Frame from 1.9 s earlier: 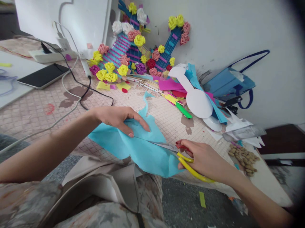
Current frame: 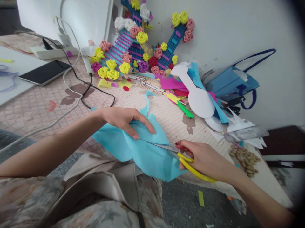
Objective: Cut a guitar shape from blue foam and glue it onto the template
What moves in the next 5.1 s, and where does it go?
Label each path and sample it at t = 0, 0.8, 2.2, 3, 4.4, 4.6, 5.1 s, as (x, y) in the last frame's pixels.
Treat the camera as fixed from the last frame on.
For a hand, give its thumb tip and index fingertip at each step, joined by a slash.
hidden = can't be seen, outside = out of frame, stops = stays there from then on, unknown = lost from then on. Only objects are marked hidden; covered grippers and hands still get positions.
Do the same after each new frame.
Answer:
scissors with yellow and red handles: (182, 156) (199, 151) (168, 129) (174, 141) (167, 139) (170, 154) (169, 156)
large light blue foam sheet: (141, 148) (142, 144) (140, 126) (132, 131) (132, 128) (133, 128) (132, 126)
left hand: (139, 141)/(154, 134) (138, 137)/(152, 130) (140, 121)/(148, 124) unknown
right hand: (177, 164)/(178, 151) (194, 157)/(194, 156) (154, 132)/(158, 131) (160, 145)/(159, 139) (158, 142)/(157, 139) (161, 159)/(164, 151) (162, 161)/(160, 159)

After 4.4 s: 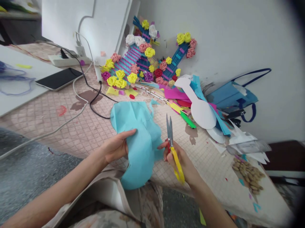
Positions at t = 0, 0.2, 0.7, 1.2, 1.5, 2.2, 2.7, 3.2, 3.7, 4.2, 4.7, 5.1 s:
scissors with yellow and red handles: (173, 149) (175, 165) (173, 166) (172, 168) (171, 170) (176, 179) (173, 177) (173, 171) (171, 169) (168, 167) stops
large light blue foam sheet: (138, 137) (139, 136) (138, 134) (136, 133) (137, 132) (140, 132) stops
left hand: (140, 132)/(146, 130) (137, 132)/(144, 131) (140, 138)/(146, 135) (140, 138)/(144, 134) (143, 143)/(144, 137) (147, 145)/(150, 140) (146, 143)/(147, 139) (147, 140)/(149, 136) (147, 139)/(149, 136) (146, 139)/(146, 136) (145, 139)/(146, 136) (146, 139)/(147, 134)
right hand: (164, 152)/(162, 149) (166, 170)/(169, 162) (166, 171)/(164, 170) (165, 174)/(164, 172) (163, 176)/(164, 175) (172, 182)/(164, 182) (169, 180)/(163, 186) (171, 175)/(165, 181) (168, 172)/(162, 178) (166, 166)/(163, 178) (166, 167)/(163, 177) (166, 168)/(163, 178)

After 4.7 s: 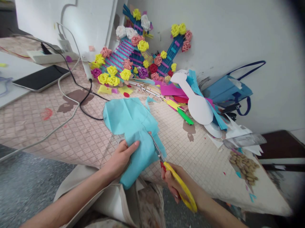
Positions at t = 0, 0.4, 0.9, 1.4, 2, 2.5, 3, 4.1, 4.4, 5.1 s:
scissors with yellow and red handles: (167, 168) (168, 167) (169, 163) (168, 163) (166, 164) (166, 163) stops
left hand: (141, 140)/(143, 137) (142, 140)/(144, 134) (142, 130)/(144, 126) (142, 132)/(144, 127) (142, 131)/(145, 126) (141, 130)/(145, 126) (141, 130)/(144, 125) stops
right hand: (165, 169)/(163, 179) (165, 171)/(163, 179) (166, 166)/(160, 172) (162, 168)/(159, 174) (158, 171)/(163, 174) (160, 169)/(165, 175) (157, 170)/(164, 173) (160, 165)/(163, 171) (161, 166)/(164, 173) (157, 167)/(162, 172)

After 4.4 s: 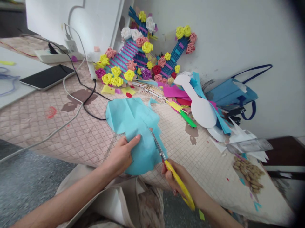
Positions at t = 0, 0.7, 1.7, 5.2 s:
left hand: (144, 134)/(145, 129) (144, 134)/(145, 129) (136, 134)/(136, 133) (133, 132)/(135, 132)
right hand: (164, 169)/(166, 176) (159, 170)/(164, 176) (167, 168)/(161, 176) (160, 166)/(158, 179)

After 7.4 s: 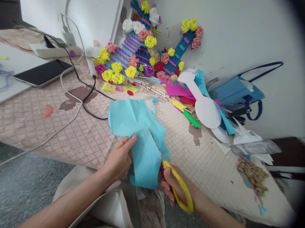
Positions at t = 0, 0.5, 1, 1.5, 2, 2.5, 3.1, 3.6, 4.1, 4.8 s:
scissors with yellow and red handles: (166, 167) (167, 169) (170, 173) (172, 177) (189, 188) (187, 134) (191, 88) (166, 129) (197, 88) (177, 135)
large light blue foam sheet: (140, 136) (140, 136) (143, 139) (144, 141) (144, 141) (146, 126) (127, 110) (124, 112) (134, 116) (142, 130)
small light blue foam offcut: hidden hidden hidden hidden hidden hidden (152, 156) (151, 154) (173, 96) (169, 107)
left hand: (136, 135)/(130, 144) (137, 136)/(131, 146) (134, 129)/(141, 126) (133, 134)/(138, 127) (126, 118)/(133, 111) (123, 100)/(133, 91) (101, 93)/(112, 79) (98, 95)/(112, 83) (126, 111)/(132, 104) (144, 128)/(147, 125)
right hand: (165, 166)/(160, 181) (164, 170)/(160, 181) (168, 178)/(165, 187) (169, 181)/(163, 191) (199, 201)/(182, 202) (195, 132)/(173, 132) (196, 80)/(174, 92) (163, 119)/(153, 126) (191, 83)/(185, 89) (165, 140)/(168, 140)

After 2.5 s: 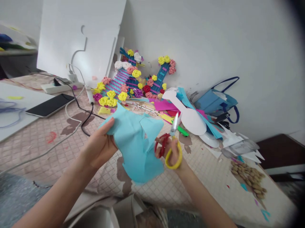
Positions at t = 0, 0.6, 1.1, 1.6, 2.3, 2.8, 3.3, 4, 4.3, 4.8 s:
scissors with yellow and red handles: (171, 142) (166, 105) (154, 140) (173, 104) (163, 144) (165, 146) (169, 146) (173, 150) (174, 152) (173, 154)
large light blue foam sheet: (135, 139) (119, 128) (116, 130) (125, 132) (134, 144) (135, 146) (142, 148) (149, 152) (147, 154) (146, 156)
small light blue foam offcut: hidden (142, 165) (143, 165) (157, 112) (154, 121) stops
left hand: (115, 121)/(122, 113) (98, 118)/(106, 107) (96, 120)/(106, 110) (118, 129)/(123, 122) (136, 142)/(140, 139) (132, 141)/(137, 137) (114, 131)/(122, 128) (130, 121)/(128, 122) (130, 130)/(131, 122) (123, 144)/(125, 134)
right hand: (175, 139)/(160, 142) (168, 100)/(156, 109) (150, 132)/(144, 139) (167, 102)/(166, 105) (153, 150)/(157, 149) (154, 152)/(158, 151) (161, 156)/(162, 152) (169, 162)/(172, 157) stops

